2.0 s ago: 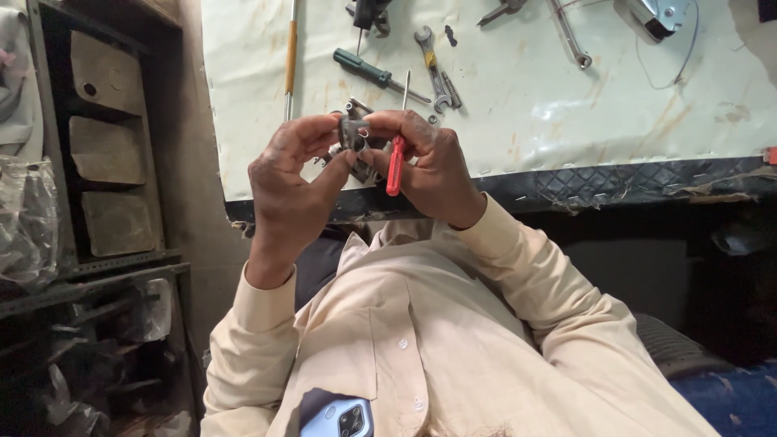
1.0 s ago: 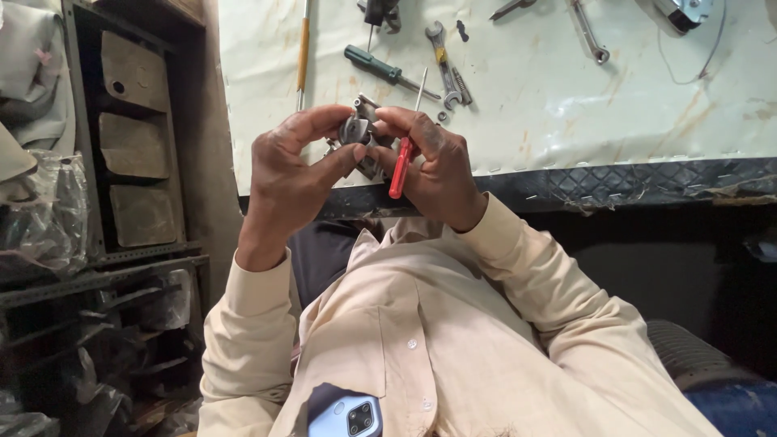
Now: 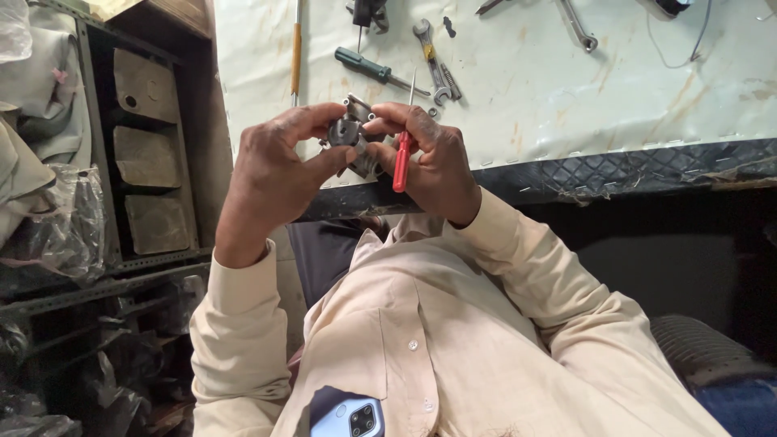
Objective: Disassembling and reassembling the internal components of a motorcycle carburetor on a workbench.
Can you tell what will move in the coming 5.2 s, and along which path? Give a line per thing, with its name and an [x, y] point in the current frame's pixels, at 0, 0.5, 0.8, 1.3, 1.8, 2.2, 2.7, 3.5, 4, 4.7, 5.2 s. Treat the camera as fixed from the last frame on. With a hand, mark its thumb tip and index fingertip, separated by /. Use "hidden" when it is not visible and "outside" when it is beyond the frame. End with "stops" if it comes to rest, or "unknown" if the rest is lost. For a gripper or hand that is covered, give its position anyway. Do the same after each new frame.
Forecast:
red-handled screwdriver: [403, 146] [403, 144] [403, 144] [404, 148] [401, 157] [404, 160] [411, 159] [433, 189] [422, 194] [430, 164] [446, 176]
round metal throttle pulley: [344, 132] [346, 128] [348, 129] [347, 133] [347, 139] [347, 140] [350, 142] [357, 138] stops
left hand: [352, 154]/[343, 110] [357, 151]/[348, 108] [361, 153]/[348, 109] [357, 160]/[344, 109] [354, 165]/[342, 114] [337, 165]/[336, 120] [354, 166]/[346, 120] [359, 162]/[354, 125] [361, 155]/[348, 119] stops
right hand: [372, 151]/[378, 107] [372, 151]/[378, 107] [370, 151]/[376, 109] [373, 155]/[376, 112] [365, 162]/[369, 132] [369, 154]/[365, 136] [376, 147]/[375, 132] [415, 180]/[409, 162] [404, 178]/[394, 166] [393, 151]/[394, 152] [413, 154]/[406, 160]

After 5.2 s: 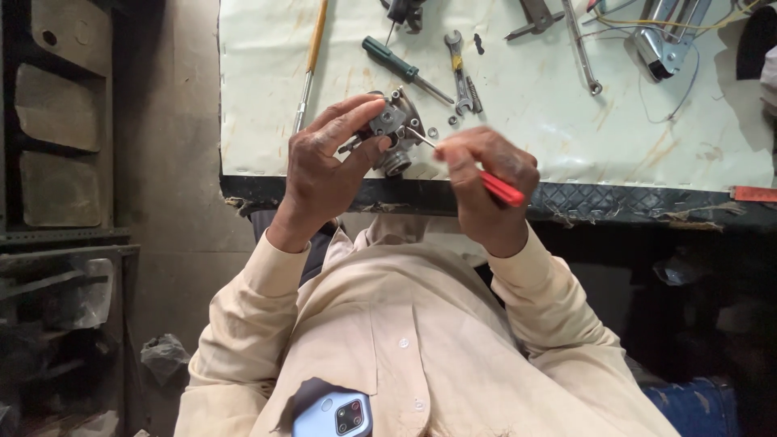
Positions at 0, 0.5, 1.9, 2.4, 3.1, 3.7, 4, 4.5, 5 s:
red-handled screwdriver: [481, 176] [417, 163] [426, 142] [423, 144] [446, 144] [447, 145] [450, 147] [459, 142] [476, 127]
round metal throttle pulley: [386, 119] [388, 118] [391, 125] [389, 125] [390, 134] [393, 127] [397, 123] [404, 119] [416, 112]
left hand: [386, 142]/[380, 101] [386, 139]/[380, 99] [396, 148]/[384, 99] [397, 142]/[381, 98] [391, 152]/[384, 102] [399, 160]/[363, 84] [402, 155]/[365, 82] [401, 152]/[374, 90] [401, 148]/[373, 90]
right hand: [451, 149]/[441, 153] [387, 149]/[395, 122] [388, 145]/[392, 132] [386, 146]/[390, 131] [406, 148]/[406, 118] [406, 144]/[402, 126] [409, 141]/[405, 122] [412, 135]/[418, 121] [432, 124]/[431, 112]

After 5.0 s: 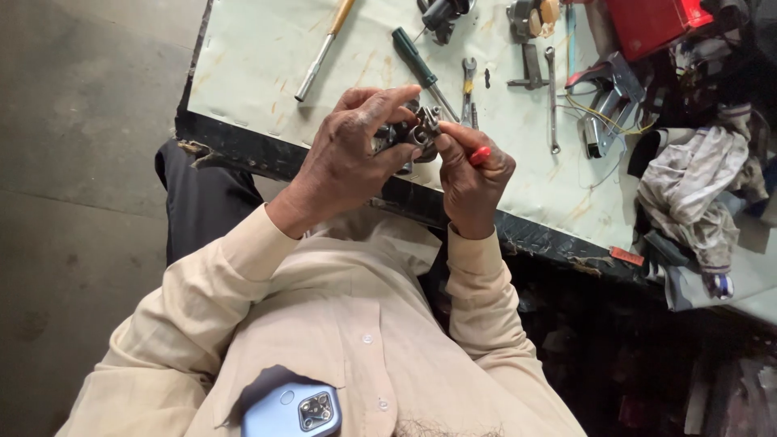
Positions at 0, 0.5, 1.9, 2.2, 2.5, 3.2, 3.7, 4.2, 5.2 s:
red-handled screwdriver: [480, 155] [483, 151] [479, 125] [486, 142] [486, 156] [480, 169] [480, 183] [482, 179] [507, 164]
round metal throttle pulley: [429, 121] [427, 123] [431, 132] [434, 133] [435, 135] [435, 137] [440, 145] [440, 144] [463, 138]
left hand: [414, 149]/[415, 86] [411, 152]/[417, 106] [411, 152]/[415, 114] [413, 153]/[411, 127] [412, 154]/[414, 125] [416, 158]/[419, 126] [415, 161]/[419, 131] [421, 166]/[422, 135] [421, 172]/[422, 141]
right hand: [442, 138]/[442, 127] [439, 137]/[442, 126] [442, 146]/[437, 114] [439, 156]/[438, 119] [431, 160]/[440, 118] [429, 159]/[444, 118] [428, 164]/[450, 127] [430, 165]/[450, 127] [457, 155]/[470, 121]

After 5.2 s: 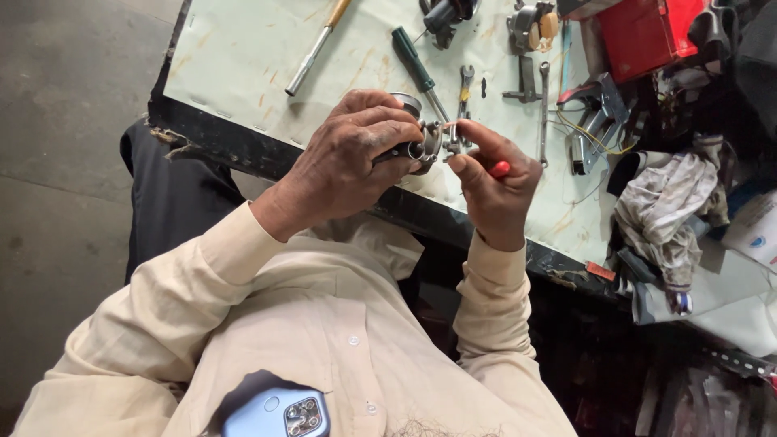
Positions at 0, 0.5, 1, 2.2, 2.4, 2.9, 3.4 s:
red-handled screwdriver: [499, 170] [477, 174] [479, 180] hidden hidden [461, 186] [459, 168]
metal carburetor body: [409, 136] [410, 137] [416, 149] [408, 153] [407, 156] [410, 159] [418, 148]
round metal throttle pulley: [458, 140] [432, 144] [469, 141] hidden hidden hidden hidden
left hand: [415, 171]/[419, 139] [411, 165]/[419, 134] [410, 166]/[424, 146] [414, 171]/[439, 91] [404, 173]/[426, 136] [421, 178]/[422, 148] [419, 164]/[417, 137]
right hand: [450, 157]/[465, 123] [429, 163]/[443, 128] [466, 145]/[458, 113] [429, 171]/[415, 145] [428, 177]/[417, 148] [425, 176]/[420, 151] [422, 170]/[421, 145]

